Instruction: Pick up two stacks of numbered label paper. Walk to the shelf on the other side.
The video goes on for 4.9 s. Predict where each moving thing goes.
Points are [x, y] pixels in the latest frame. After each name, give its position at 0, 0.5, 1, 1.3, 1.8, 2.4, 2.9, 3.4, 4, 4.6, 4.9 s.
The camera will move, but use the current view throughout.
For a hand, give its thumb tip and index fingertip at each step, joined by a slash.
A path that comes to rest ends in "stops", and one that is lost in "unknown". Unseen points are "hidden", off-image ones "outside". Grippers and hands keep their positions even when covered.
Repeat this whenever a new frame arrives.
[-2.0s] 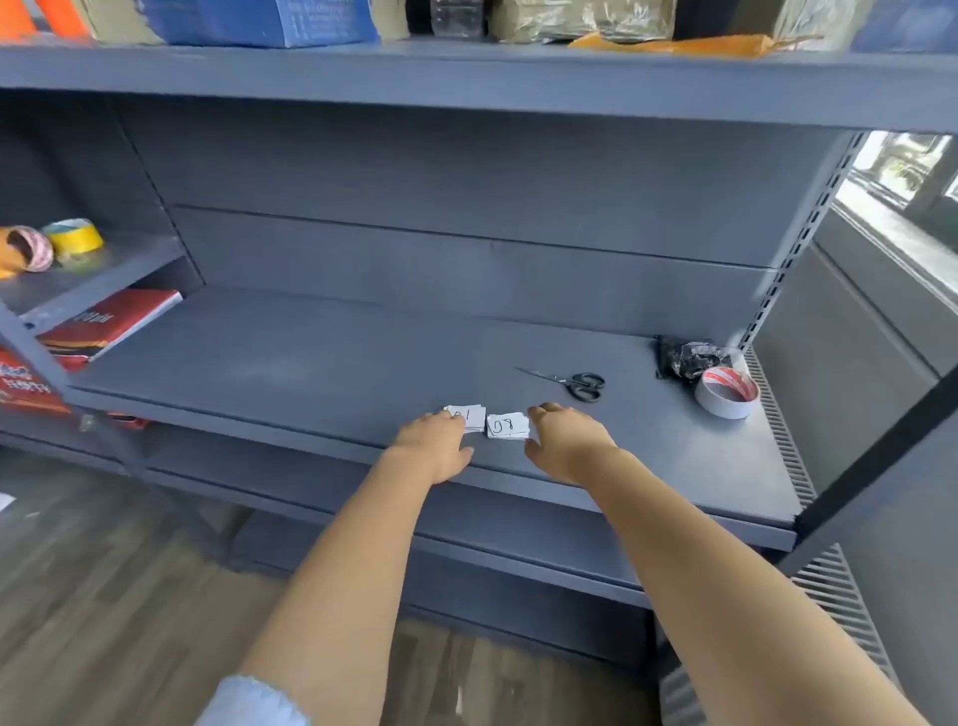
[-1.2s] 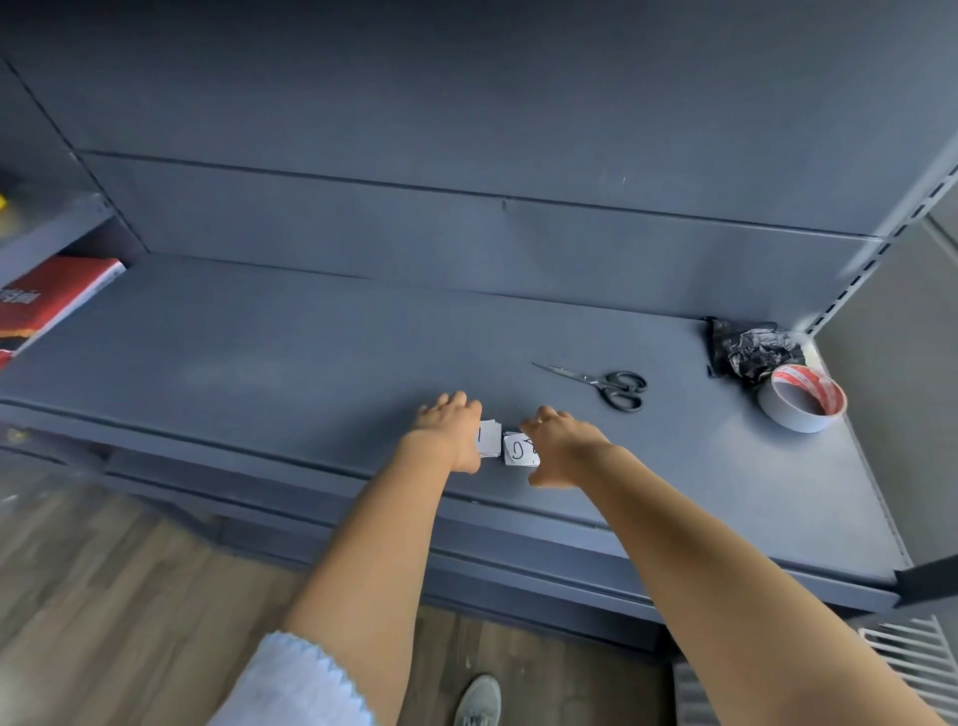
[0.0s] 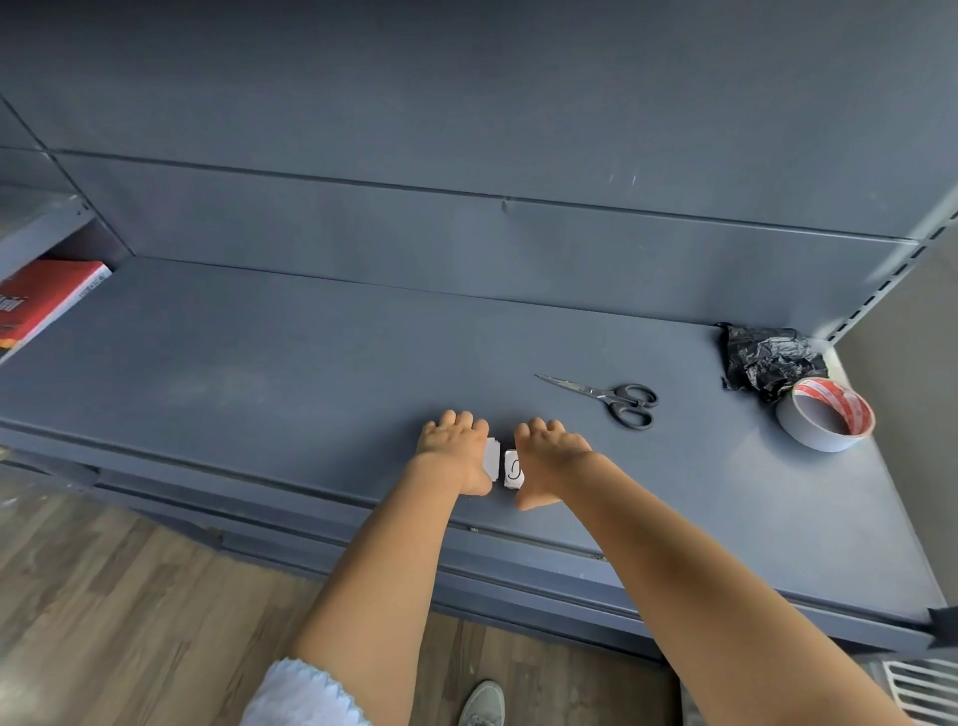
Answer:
stack of numbered paper labels (starting at 01): [491, 458] [486, 455] [473, 452] [430, 449] outside outside outside outside outside outside outside
stack of numbered paper labels (starting at 07): [513, 469] [514, 468] [518, 462] [474, 454] [172, 657] outside outside outside outside outside outside
left hand: [471, 469]/[478, 433] [466, 473]/[471, 436] [453, 464]/[456, 426] [409, 465]/[411, 422] outside/[41, 708] outside outside outside outside outside outside
right hand: [520, 492]/[524, 442] [521, 485]/[526, 447] [519, 481]/[530, 447] [480, 472]/[487, 437] [193, 693]/[190, 626] outside outside outside outside outside outside

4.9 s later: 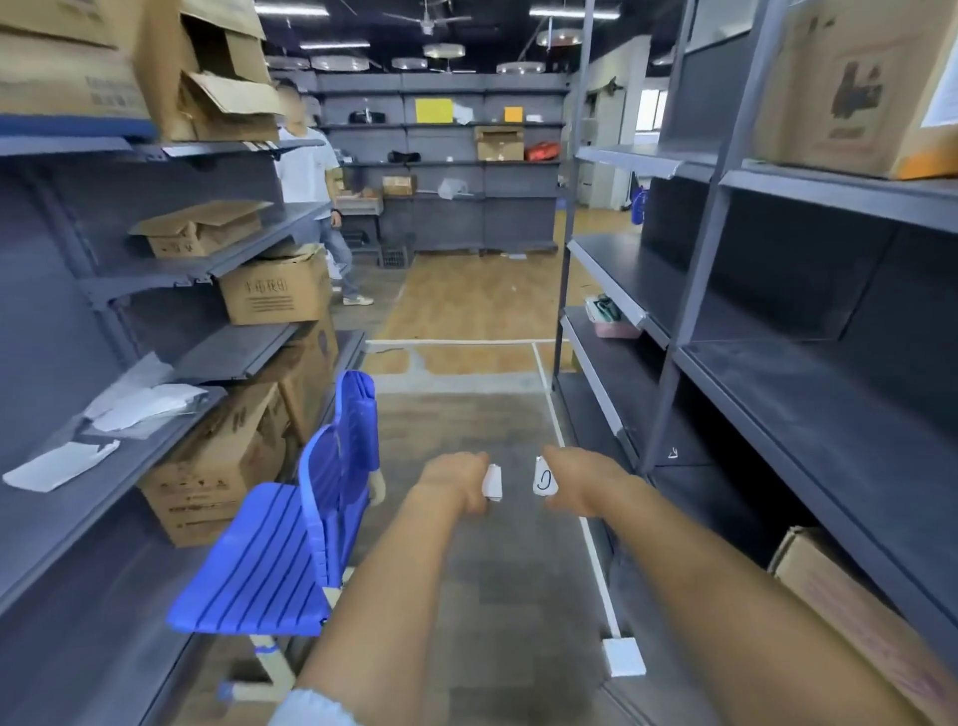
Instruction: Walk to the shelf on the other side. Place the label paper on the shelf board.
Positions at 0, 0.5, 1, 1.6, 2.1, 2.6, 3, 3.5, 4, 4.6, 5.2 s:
stack of numbered paper labels (starting at 01): [493, 482] [500, 335] [522, 315] [568, 281] [612, 263] [636, 278] [642, 285] [635, 282] stops
stack of numbered paper labels (starting at 07): [543, 477] [521, 326] [544, 306] [582, 272] [628, 258] [644, 276] [644, 281] [639, 280] [631, 270] stops
left hand: [482, 495]/[482, 470] [495, 334]/[491, 323] [516, 310]/[516, 304] [558, 273]/[564, 268] [601, 256]/[609, 252] [620, 268]/[632, 266] [628, 271]/[640, 271] [630, 263]/[643, 262] [610, 257]/[616, 258] [609, 257]/[617, 258] [622, 255]/[633, 253]
right hand: [554, 490]/[552, 477] [520, 333]/[523, 319] [545, 311]/[547, 305] [577, 272]/[583, 269] [621, 259]/[630, 255] [632, 274]/[646, 272] [632, 278]/[645, 278] [639, 266]/[656, 266] [621, 266]/[630, 267] [619, 262]/[629, 265] [622, 267]/[635, 270]

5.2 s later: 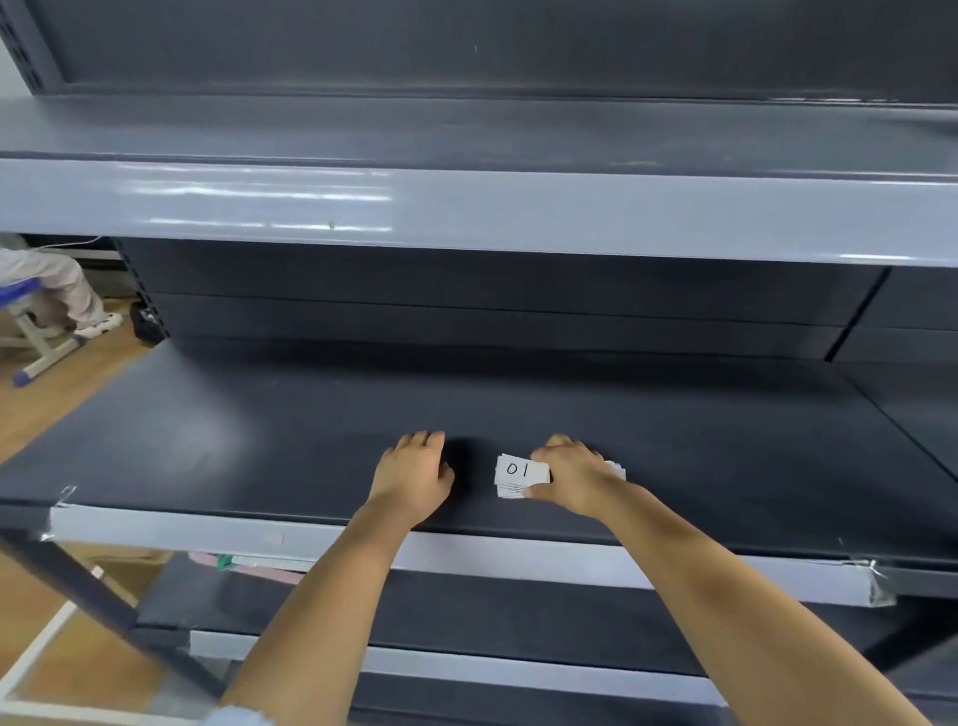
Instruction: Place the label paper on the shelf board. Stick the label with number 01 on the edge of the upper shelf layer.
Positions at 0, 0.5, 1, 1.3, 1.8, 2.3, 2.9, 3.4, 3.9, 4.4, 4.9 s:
paper label 01: [521, 472] [508, 460] [473, 475] [340, 536] outside outside outside outside outside outside outside
left hand: [443, 455]/[440, 426] [433, 463]/[433, 437] [415, 481]/[421, 437] [282, 576]/[293, 535] outside outside outside outside outside outside outside
right hand: [524, 488]/[531, 463] [512, 477]/[518, 441] [477, 491]/[486, 434] [344, 557]/[362, 474] outside outside outside outside outside outside outside

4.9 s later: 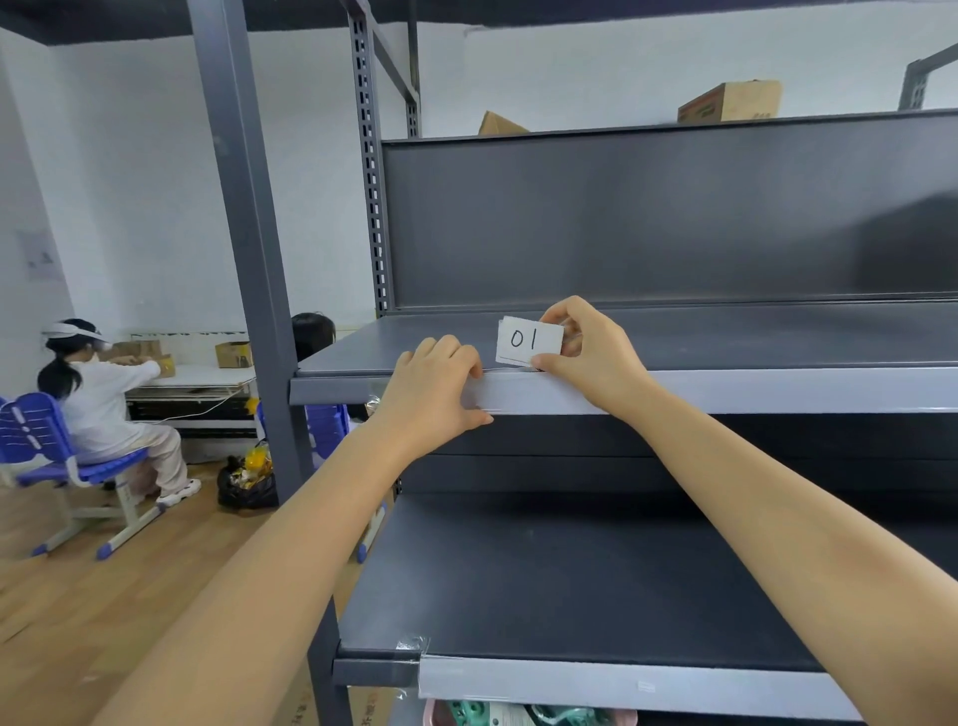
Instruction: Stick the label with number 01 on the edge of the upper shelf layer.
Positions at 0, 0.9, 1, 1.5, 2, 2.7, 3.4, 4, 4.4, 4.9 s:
paper label 01: [530, 341] [562, 306] [582, 303] [614, 334] [574, 316] [506, 344] [506, 378] [505, 386] [503, 389] [492, 383]
paper label 02: hidden [537, 337] [557, 332] [588, 350] [605, 354] stops
right hand: [536, 357]/[542, 326] [573, 307]/[577, 296] [594, 303]/[597, 292] [621, 336]/[631, 323] [587, 307]/[590, 302] [518, 338]/[526, 335] [522, 355]/[512, 358] [545, 358]/[509, 362] [555, 371]/[506, 368] [592, 361]/[573, 338]

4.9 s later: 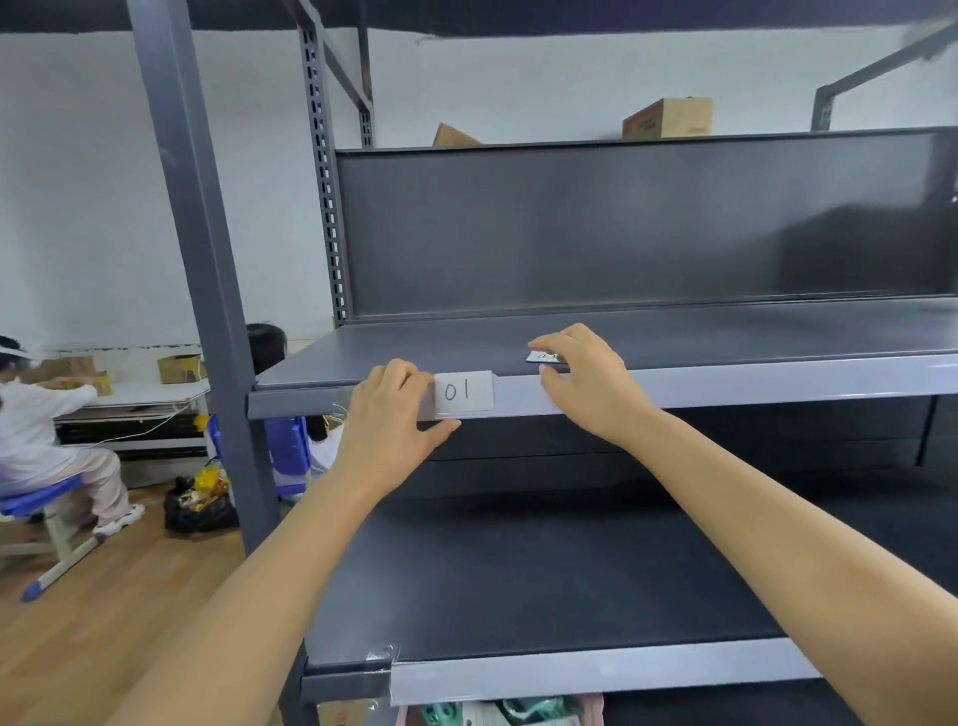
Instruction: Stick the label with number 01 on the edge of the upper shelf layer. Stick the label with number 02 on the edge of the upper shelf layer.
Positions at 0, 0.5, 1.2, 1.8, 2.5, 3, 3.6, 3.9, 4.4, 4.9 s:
paper label 02: [543, 356] [543, 356] [566, 351] [663, 330] [813, 379] [842, 357] [788, 345] [768, 340] [728, 327] [695, 335]
left hand: [454, 420]/[430, 383] [515, 429]/[494, 392] [535, 338]/[506, 319] [583, 360]/[552, 344] [656, 438]/[631, 406] [695, 408]/[671, 356] [680, 396]/[651, 363] [661, 410]/[640, 376] [678, 399]/[652, 362] [676, 395]/[637, 363]
right hand: [546, 364]/[528, 343] [629, 393]/[612, 369] [554, 353]/[592, 365] [655, 347]/[642, 325] [794, 374]/[767, 349] [821, 355]/[799, 336] [778, 342]/[756, 324] [758, 337]/[739, 320] [720, 319]/[719, 312] [692, 329]/[697, 323]

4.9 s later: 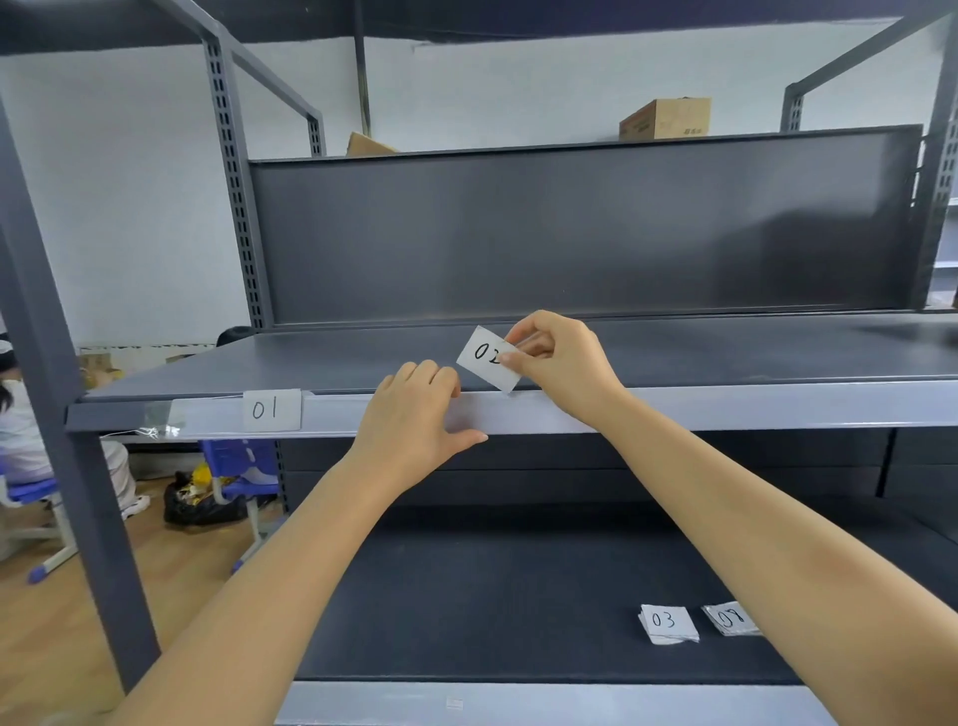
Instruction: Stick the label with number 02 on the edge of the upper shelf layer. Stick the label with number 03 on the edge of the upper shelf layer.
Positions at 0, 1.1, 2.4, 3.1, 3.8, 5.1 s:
paper label 02: [491, 359] [493, 409] stops
paper label 03: [668, 621] [668, 621] [668, 621] [668, 621] [666, 620] [818, 537]
left hand: [488, 421]/[458, 385] [488, 426]/[453, 392] [655, 606]/[654, 575] [672, 655]/[645, 620] [612, 595]/[596, 578] [747, 583]/[713, 554]
right hand: [503, 352]/[507, 345] [537, 388]/[488, 389] [718, 571]/[692, 519] [741, 650]/[728, 619] [673, 633]/[677, 610] [822, 565]/[803, 515]

